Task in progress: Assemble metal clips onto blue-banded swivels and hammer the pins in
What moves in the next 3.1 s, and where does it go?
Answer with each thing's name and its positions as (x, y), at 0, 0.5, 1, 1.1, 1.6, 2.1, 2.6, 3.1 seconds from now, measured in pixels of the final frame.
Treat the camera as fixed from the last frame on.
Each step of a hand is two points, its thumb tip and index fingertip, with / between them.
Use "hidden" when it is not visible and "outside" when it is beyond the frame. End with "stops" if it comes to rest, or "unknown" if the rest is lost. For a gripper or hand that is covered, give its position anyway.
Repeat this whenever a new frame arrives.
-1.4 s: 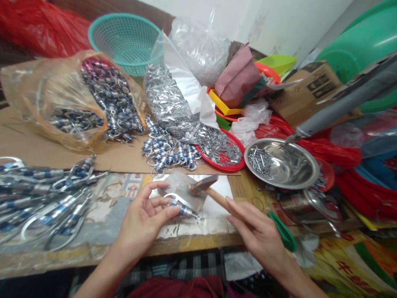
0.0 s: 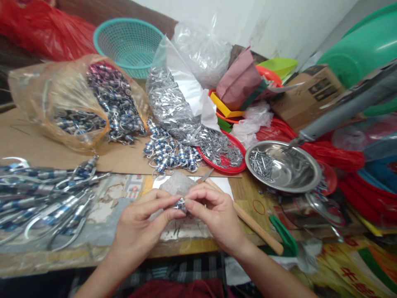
small metal clip: (182, 201) (180, 203) (176, 201) (173, 202) hidden hidden hidden hidden
small metal pin: hidden hidden hidden hidden hidden (196, 184) (183, 198) hidden
left hand: (180, 208)/(186, 201) (180, 207)/(182, 208) (183, 212)/(179, 193) (184, 217)/(173, 186) (183, 210)/(168, 191) (182, 210)/(166, 195) stops
right hand: (185, 202)/(185, 205) (189, 226)/(184, 213) (189, 223)/(182, 216) (188, 220)/(183, 215) (220, 162)/(217, 150) (201, 183)/(198, 186) (190, 196)/(181, 202) (193, 210)/(177, 211)

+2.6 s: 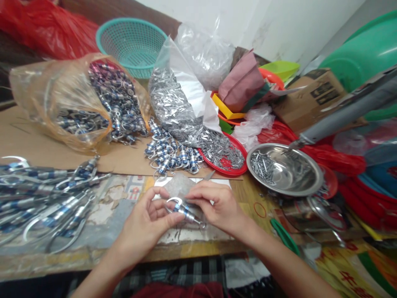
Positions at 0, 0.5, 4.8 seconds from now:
right hand: (192, 199)/(183, 204) (196, 213)/(179, 214) (73, 231)/(52, 236)

